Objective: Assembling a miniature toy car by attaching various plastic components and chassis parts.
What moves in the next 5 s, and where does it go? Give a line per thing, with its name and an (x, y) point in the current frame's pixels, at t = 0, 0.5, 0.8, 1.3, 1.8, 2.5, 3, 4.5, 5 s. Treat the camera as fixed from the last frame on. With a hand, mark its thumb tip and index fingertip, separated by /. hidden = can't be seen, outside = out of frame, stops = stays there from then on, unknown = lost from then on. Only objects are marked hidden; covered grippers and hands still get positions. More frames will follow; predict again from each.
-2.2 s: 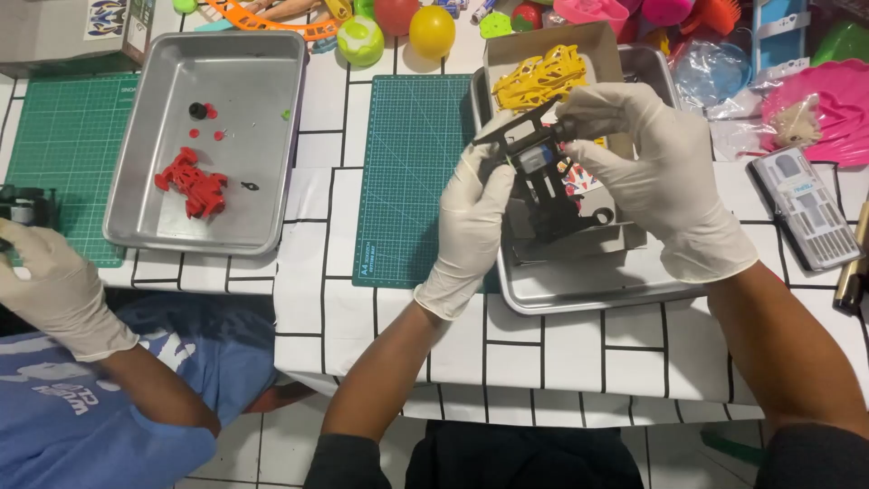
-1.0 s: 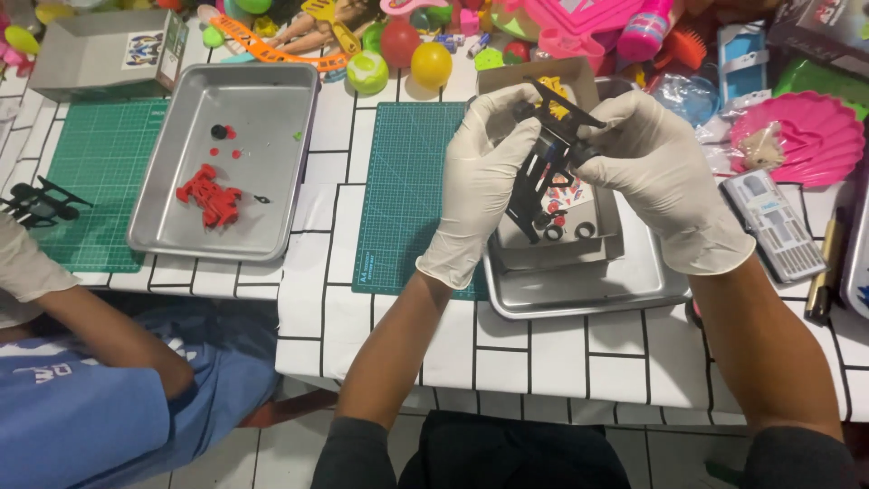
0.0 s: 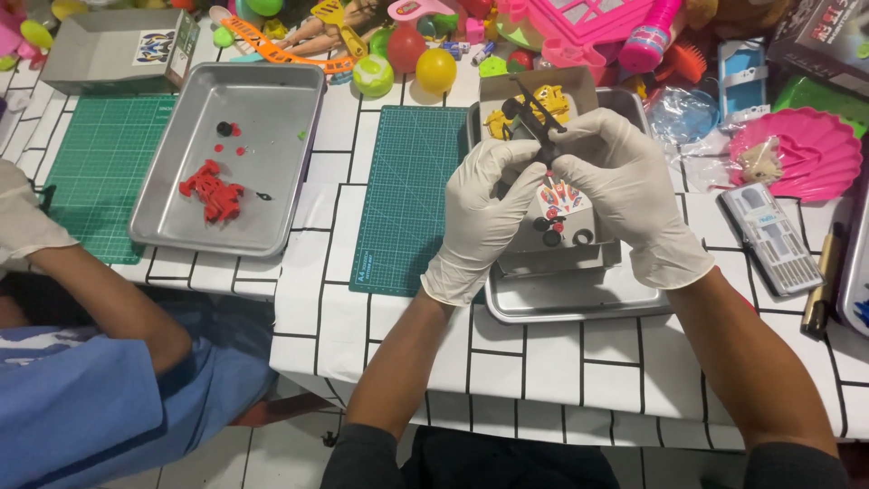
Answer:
black toy car chassis: (532, 129) (534, 130) (539, 131) (536, 133) (545, 130) (543, 123) (494, 125) (506, 104) (531, 96)
left hand: (546, 168)/(536, 148) (545, 174)/(536, 154) (542, 173)/(532, 153) (539, 169)/(532, 150) (529, 166)/(532, 155) (526, 160)/(529, 151) (461, 142)/(467, 128) (524, 165)/(529, 145) (539, 176)/(536, 143)
right hand: (545, 162)/(557, 132) (544, 166)/(559, 139) (544, 170)/(562, 127) (551, 163)/(555, 146) (547, 169)/(567, 148) (545, 165)/(568, 147) (536, 191)/(534, 177) (592, 137)/(572, 131) (625, 99)/(600, 108)

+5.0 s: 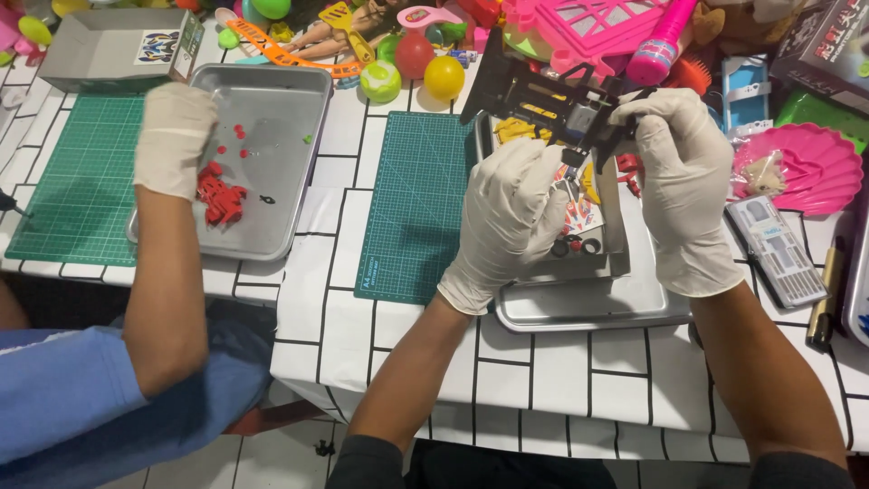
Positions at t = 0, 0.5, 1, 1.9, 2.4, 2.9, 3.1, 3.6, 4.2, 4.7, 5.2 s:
black toy car chassis: (550, 106) (510, 125) (468, 134) (511, 146) (518, 146) (552, 107) (538, 112) stops
small black wheel: hidden (553, 162) (513, 150) (564, 184) (566, 194) (582, 178) (577, 183) (561, 176) (558, 172) stops
left hand: (555, 187)/(556, 153) (515, 149)/(514, 143) (501, 140)/(481, 137) (543, 169)/(520, 135) (542, 188)/(512, 109) (534, 188)/(533, 164) (561, 190)/(558, 170) (547, 179)/(542, 157) (543, 180)/(535, 157) (546, 177)/(532, 156) (550, 177)/(534, 152)
right hand: (646, 112)/(619, 120) (567, 153)/(568, 139) (539, 218)/(531, 194) (559, 192)/(569, 170) (558, 213)/(571, 176) (562, 187)/(601, 159) (583, 186)/(595, 163) (563, 184)/(576, 161) (564, 181)/(570, 160) (558, 176)/(562, 168) (557, 170)/(569, 146)

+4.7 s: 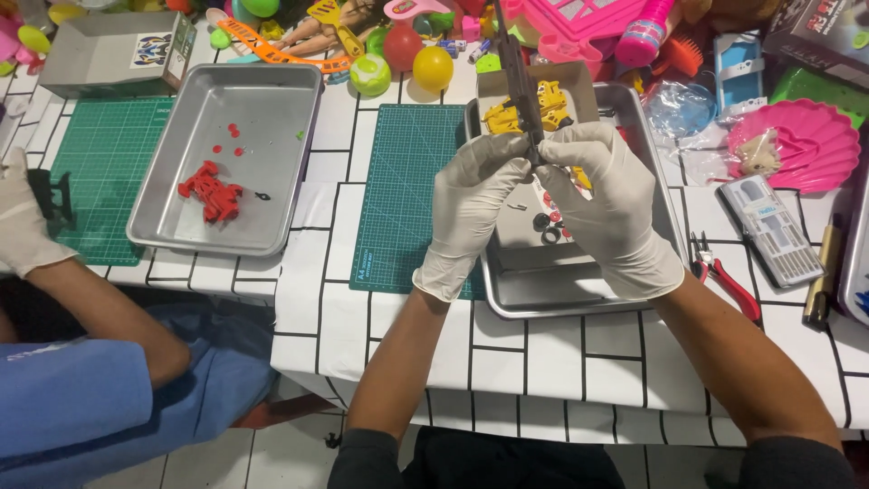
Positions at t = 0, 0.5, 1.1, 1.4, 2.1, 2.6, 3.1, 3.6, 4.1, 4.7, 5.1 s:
black toy car chassis: (520, 84) (520, 89) (528, 98) (531, 97) (507, 92) (507, 91) (527, 87) (547, 99) (555, 93) (550, 86) (550, 85)
left hand: (531, 161)/(518, 140) (536, 160)/(520, 136) (534, 163)/(523, 139) (534, 164)/(526, 140) (532, 165)/(520, 142) (529, 165)/(518, 142) (534, 165)/(520, 139) (535, 173)/(530, 151) (531, 174)/(527, 156) (534, 179)/(530, 163) (530, 173)/(526, 159)
right hand: (543, 158)/(545, 150) (541, 152)/(551, 128) (555, 155)/(565, 122) (560, 153)/(572, 123) (547, 153)/(548, 135) (545, 154)/(554, 135) (548, 164)/(557, 143) (545, 172)/(560, 155) (546, 171)/(569, 144) (556, 172)/(576, 148) (544, 174)/(569, 154)

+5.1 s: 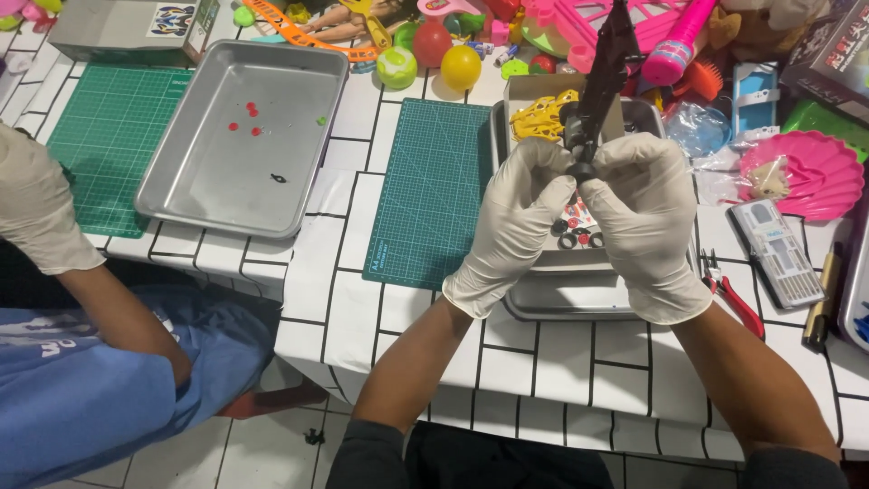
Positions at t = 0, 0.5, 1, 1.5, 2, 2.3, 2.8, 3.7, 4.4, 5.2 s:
black toy car chassis: (600, 90) (596, 89) (583, 95) (611, 94) (622, 92) (609, 98) (609, 103) (589, 113) (574, 110) (549, 135)
small black wheel: (581, 171) (579, 168) (580, 169) (588, 167) (596, 164) (601, 163) (613, 163) hidden hidden (591, 170)
left hand: (569, 175)/(568, 161) (567, 170)/(562, 156) (568, 172)/(562, 154) (573, 169)/(566, 157) (567, 189)/(557, 152) (531, 153)/(533, 120) (547, 160)/(545, 123) (543, 154)/(569, 157) (540, 154)/(547, 131) (530, 145)/(540, 131)
right hand: (583, 177)/(610, 159) (584, 174)/(600, 156) (584, 172)/(592, 158) (587, 170)/(612, 125) (622, 139)/(633, 131) (619, 140)/(627, 130) (627, 138)/(632, 128) (597, 164)/(616, 122) (603, 159)/(609, 106) (598, 169)/(593, 112)

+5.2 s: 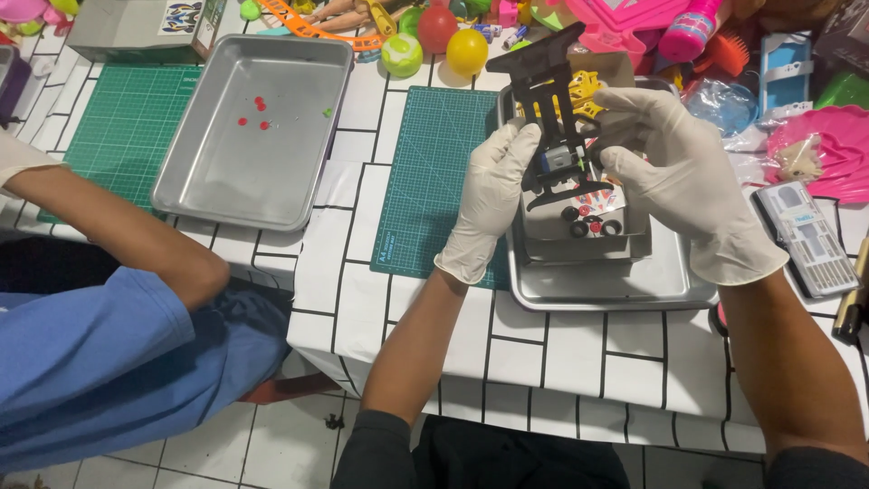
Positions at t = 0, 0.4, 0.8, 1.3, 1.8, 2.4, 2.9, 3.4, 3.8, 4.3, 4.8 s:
black toy car chassis: (554, 120) (547, 113) (547, 114) (529, 127) (506, 109) (546, 104) (529, 127) (549, 139) (543, 134) (529, 123) (483, 105)
small black wheel: (597, 155) (592, 151) (591, 151) (585, 152) (558, 132) (564, 148) (568, 162) (572, 174) (571, 174) (570, 160) (529, 120)
red and white sticker sheet: (597, 198) (597, 198) (597, 198) (597, 198) (597, 198) (586, 148) (588, 162) (594, 160) (596, 158) (603, 137) (596, 130)
left hand: (535, 130)/(546, 115) (530, 128)/(541, 110) (531, 128)/(541, 111) (522, 124)/(533, 107) (528, 117)/(516, 90) (574, 150)/(557, 109) (544, 169)/(537, 132) (549, 183)/(534, 128) (548, 179)/(532, 113) (539, 167)/(524, 123) (503, 134)/(488, 100)
right hand: (605, 154)/(599, 94) (607, 155)/(604, 86) (603, 152)/(593, 110) (603, 135)/(591, 124) (574, 185)/(586, 172) (597, 180)/(593, 159) (609, 166)/(618, 157) (608, 164)/(623, 163) (618, 164)/(637, 147) (621, 158)/(617, 154) (606, 164)/(594, 159)

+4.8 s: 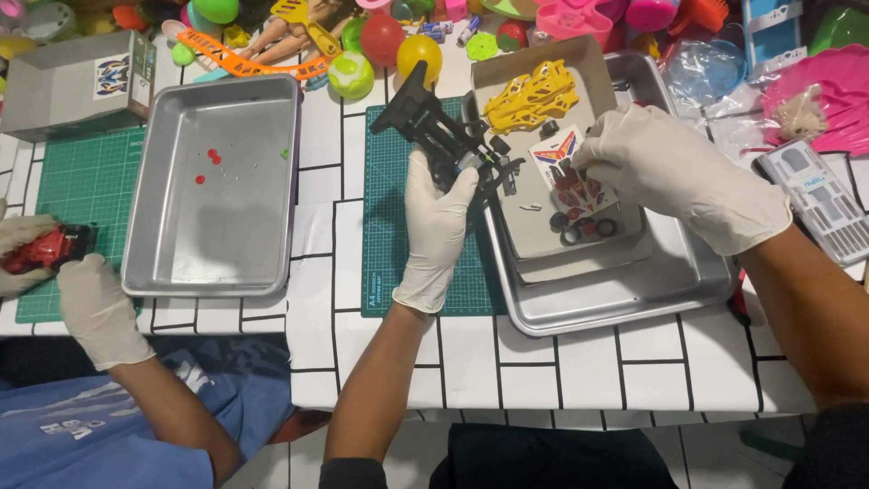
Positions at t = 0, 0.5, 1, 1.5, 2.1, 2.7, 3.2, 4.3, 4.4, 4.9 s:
black toy car chassis: (445, 139) (439, 136) (429, 136) (401, 135) (442, 150) (424, 141) (451, 149) (519, 182) (514, 181) (509, 179)
small black wheel: (498, 145) (491, 142) (486, 139) hidden hidden hidden (497, 177) (551, 217) stops
red and white sticker sheet: (572, 171) (525, 178) stops
left hand: (472, 166)/(449, 131) (466, 160)/(450, 135) (463, 161)/(445, 136) (438, 163)/(410, 133) (464, 179)/(456, 154) (457, 173)/(417, 130) (469, 174)/(460, 148) (523, 207)/(493, 142) (523, 209)/(490, 144) (517, 206)/(482, 139)
right hand: (590, 171)/(576, 166) (573, 119)/(570, 99) (557, 120)/(548, 80) (507, 194)/(504, 155) (577, 139)/(566, 114) (556, 193)/(561, 187) (557, 193)/(562, 193) (506, 146)/(513, 140) (503, 149)/(508, 140) (506, 139)/(514, 139)

